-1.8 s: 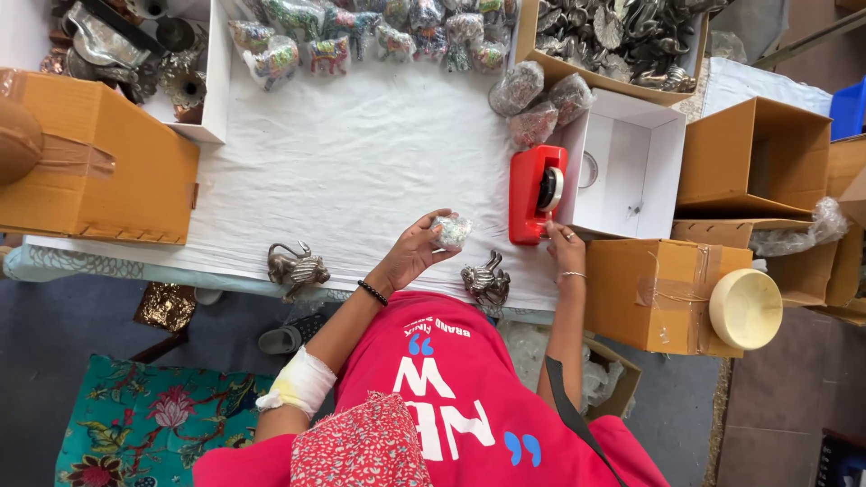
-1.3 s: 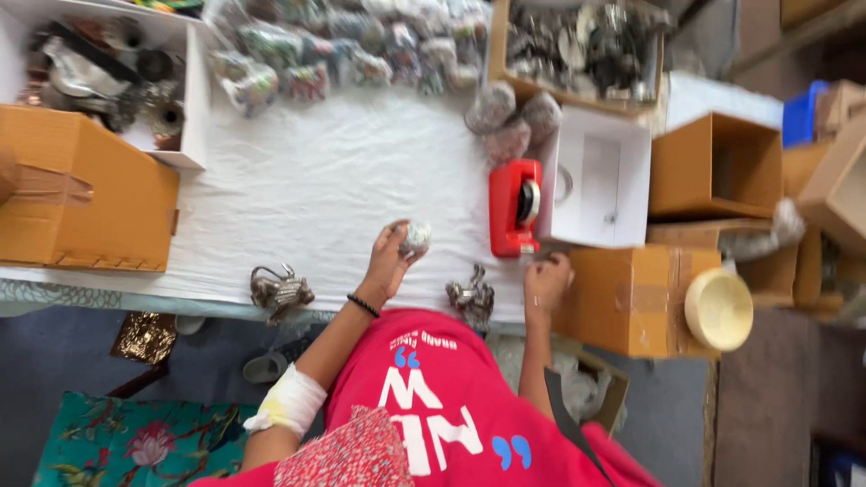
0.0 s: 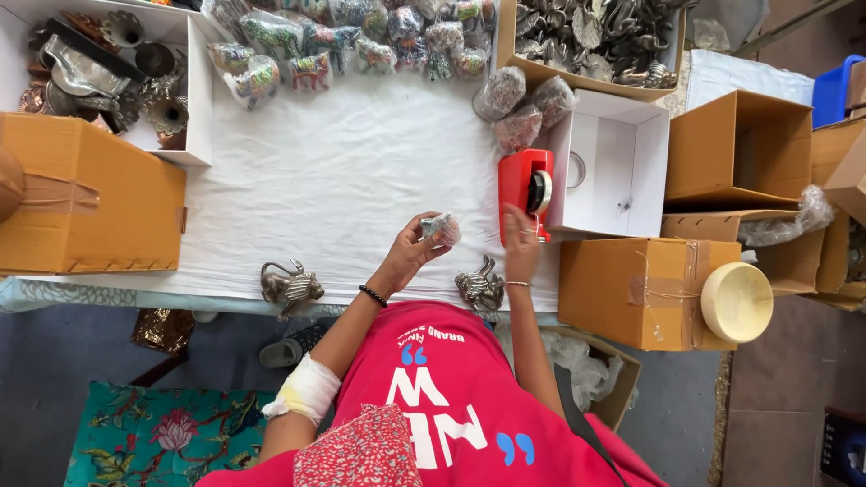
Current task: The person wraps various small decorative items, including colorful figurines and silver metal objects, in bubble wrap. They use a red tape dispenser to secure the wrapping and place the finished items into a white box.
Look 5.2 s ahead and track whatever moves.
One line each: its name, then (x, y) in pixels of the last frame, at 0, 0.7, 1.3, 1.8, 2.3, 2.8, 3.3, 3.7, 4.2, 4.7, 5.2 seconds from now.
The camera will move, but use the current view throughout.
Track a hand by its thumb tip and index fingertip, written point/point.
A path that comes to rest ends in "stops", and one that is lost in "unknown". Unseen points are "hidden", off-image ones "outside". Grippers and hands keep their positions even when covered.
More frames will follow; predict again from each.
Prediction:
bubble-wrapped small figurine: (441, 230) (423, 220) (434, 226) (433, 229) (413, 199) (442, 55) outside outside outside stops
left hand: (438, 236)/(440, 215) (426, 226)/(417, 213) (445, 239)/(433, 211) (437, 240)/(431, 215) (411, 206)/(402, 194) (425, 83)/(418, 75) (432, 15)/(425, 5) outside (473, 4)/outside (460, 15)/outside (485, 8)/outside
right hand: (510, 215)/(509, 206) (545, 245)/(547, 236) (444, 231)/(436, 228) (427, 208)/(451, 180) (442, 198)/(436, 198) (437, 198)/(440, 195) (434, 202)/(438, 198) (435, 195)/(441, 187) (434, 201)/(438, 194) stops

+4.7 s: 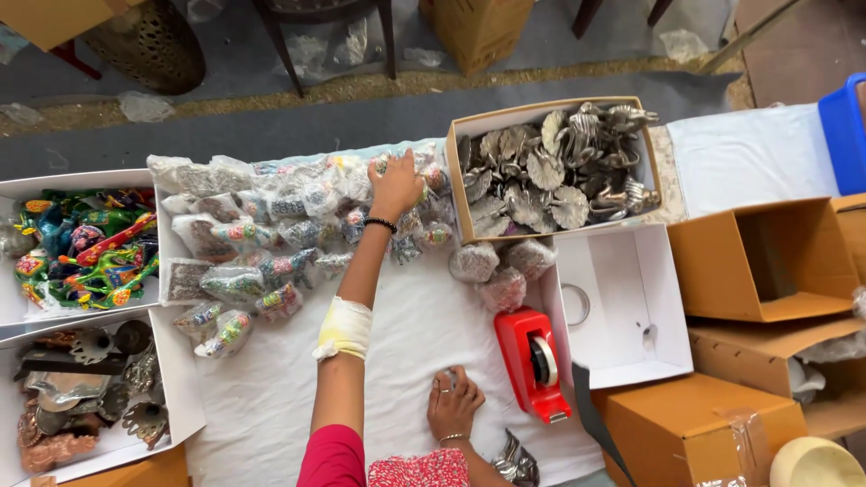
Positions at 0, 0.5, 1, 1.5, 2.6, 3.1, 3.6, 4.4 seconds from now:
left hand: (419, 178)/(405, 149) (441, 176)/(425, 145) (421, 249)/(403, 223) (426, 424)/(427, 399) outside outside unknown
right hand: (436, 385)/(440, 375) (441, 389)/(442, 381) (440, 389)/(443, 381) (439, 372)/(445, 362) outside (602, 477)/(623, 468) (616, 483)/(610, 472) (607, 453)/(608, 459)

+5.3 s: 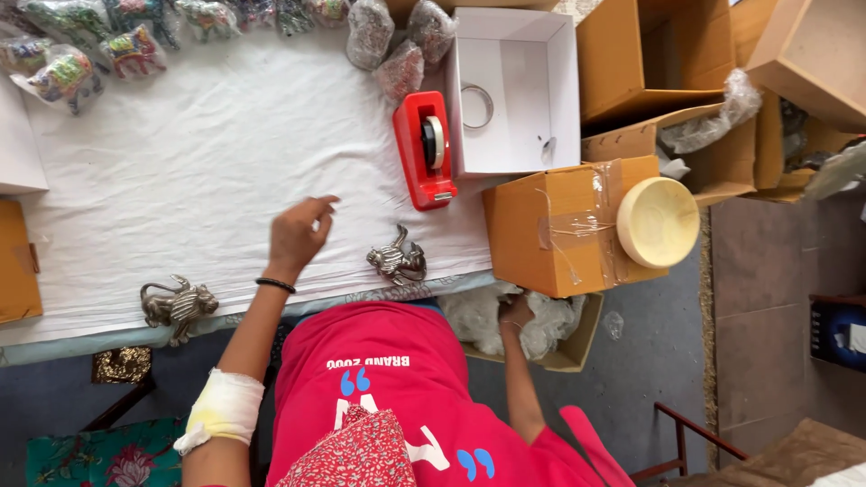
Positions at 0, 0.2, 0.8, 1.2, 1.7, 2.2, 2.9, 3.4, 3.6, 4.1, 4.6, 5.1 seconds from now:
clear bubble wrap sheet: (544, 322) (555, 304) (461, 238) (336, 162) (165, 93) (242, 117) (269, 167) (301, 140) (291, 128) (272, 161) (270, 151) (262, 178)
crumpled bubble wrap piece: hidden hidden (468, 299) (430, 271) (444, 262) (671, 101) (674, 147) stops
left hand: (329, 213)/(339, 202) (394, 251)/(404, 242) (434, 237)/(446, 233) (295, 163)/(310, 157) (127, 133)/(143, 124) (202, 113)/(208, 104) (286, 179)/(260, 151) (289, 187)/(264, 162) (224, 167)/(236, 171) (194, 161)/(208, 161) (175, 167)/(188, 164) (183, 214)/(198, 218)
right hand: (502, 299)/(518, 284) (531, 296)/(541, 291) (524, 295)/(516, 287) (367, 222)/(385, 171) (421, 228)/(414, 229) (762, 31)/(745, 31) (508, 159)/(528, 129) (335, 139)/(334, 133) (362, 120)/(354, 114) (314, 146)/(328, 114) (339, 132)/(340, 121) (351, 177)/(336, 183)

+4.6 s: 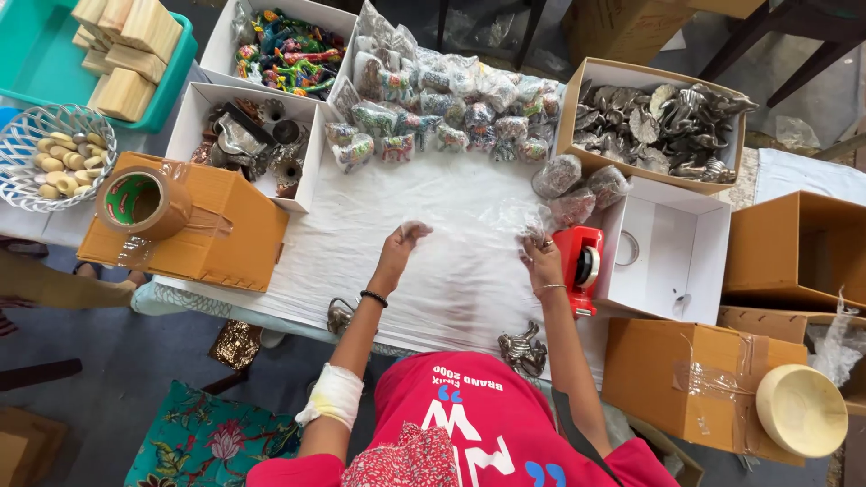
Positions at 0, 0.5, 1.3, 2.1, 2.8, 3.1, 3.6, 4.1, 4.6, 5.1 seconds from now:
green painted elephant figurine: (248, 54) (248, 54) (248, 54) (248, 54) (248, 54) (248, 54) (248, 54) (260, 57) (265, 64) (256, 52)
clear bubble wrap sheet: (474, 237) (449, 253) (455, 257) (459, 264) (463, 257) (446, 261) (457, 264) stops
left hand: (414, 228)/(422, 229) (386, 259)/(395, 265) (422, 246)/(432, 247) (448, 288)/(432, 243) (458, 278)/(435, 238) (432, 244)/(420, 206) (299, 90)/(290, 90) (291, 69)/(274, 57) (278, 68)/(254, 72) (255, 46)/(255, 53)
right hand: (528, 239)/(531, 231) (517, 274)/(501, 274) (496, 285)/(479, 280) (486, 236)/(489, 213) (467, 285)/(460, 271) (445, 290)/(439, 249) (430, 284)/(440, 241) (441, 290)/(451, 251) (434, 287)/(449, 248) (432, 290)/(448, 253)

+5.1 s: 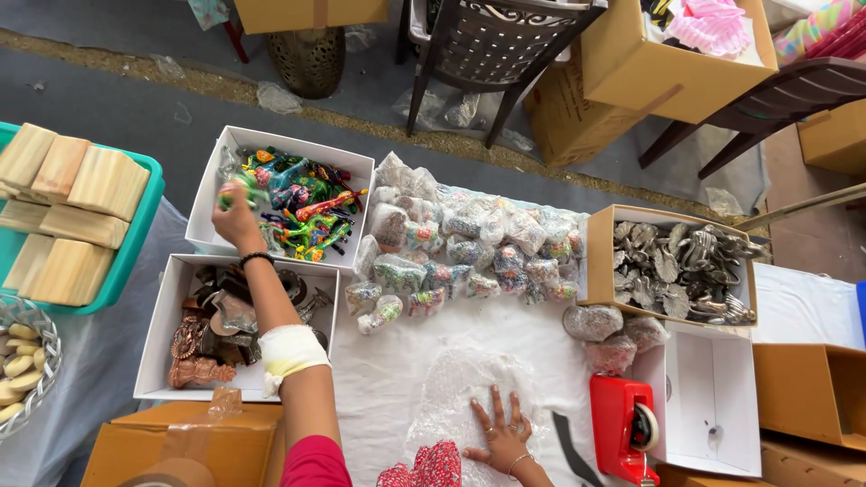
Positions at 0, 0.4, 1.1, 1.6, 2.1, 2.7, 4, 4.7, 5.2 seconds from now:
green painted elephant figurine: (241, 193) (356, 238) (465, 421) (510, 428) (505, 425) (497, 429) (501, 433) (493, 394) (498, 395)
clear bubble wrap sheet: (471, 406) (471, 406) (471, 406) (471, 406) (471, 406) (475, 414) (473, 438) (470, 411) (482, 402)
left hand: (238, 184)/(235, 187) (338, 227)/(360, 218) (452, 414)/(463, 404) (505, 426)/(493, 411) (510, 483)/(474, 443) (449, 386)/(428, 373) (502, 459)/(517, 424) (507, 418)/(504, 387) (510, 414)/(513, 392)
right hand: (461, 455)/(472, 402) (467, 446)/(477, 392) (525, 475)/(534, 413) (512, 456)/(519, 414) (502, 454)/(518, 413) (545, 396)/(570, 356) (510, 460)/(515, 441) (510, 411)/(506, 392) outside/(503, 456)

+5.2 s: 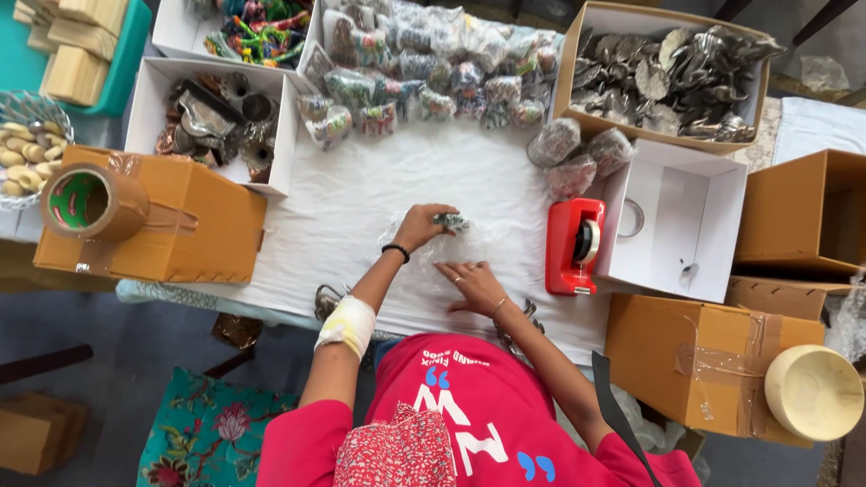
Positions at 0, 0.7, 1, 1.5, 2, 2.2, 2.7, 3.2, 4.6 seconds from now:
green painted elephant figurine: (449, 222) (452, 238) (447, 245) (453, 244) (455, 242) (448, 249) (450, 247) (451, 256) (450, 264)
clear bubble wrap sheet: (451, 243) (453, 258) (441, 251) (438, 242) (426, 237) (427, 240) (450, 247) (453, 252) (455, 275)
left hand: (452, 232)/(456, 213) (436, 269)/(449, 253) (435, 279)/(435, 255) (436, 230)/(437, 217) (460, 253)/(456, 220) (457, 262)/(440, 218) (433, 259)/(432, 232) (420, 271)/(427, 265) (457, 278)/(460, 261)
right hand: (447, 308)/(438, 263) (471, 247)/(467, 238) (456, 233)/(463, 232) (460, 232)/(472, 245) (483, 236)/(486, 214) (449, 267)/(455, 233) (467, 255)/(469, 227) (488, 252)/(470, 247) (464, 258)/(457, 252)

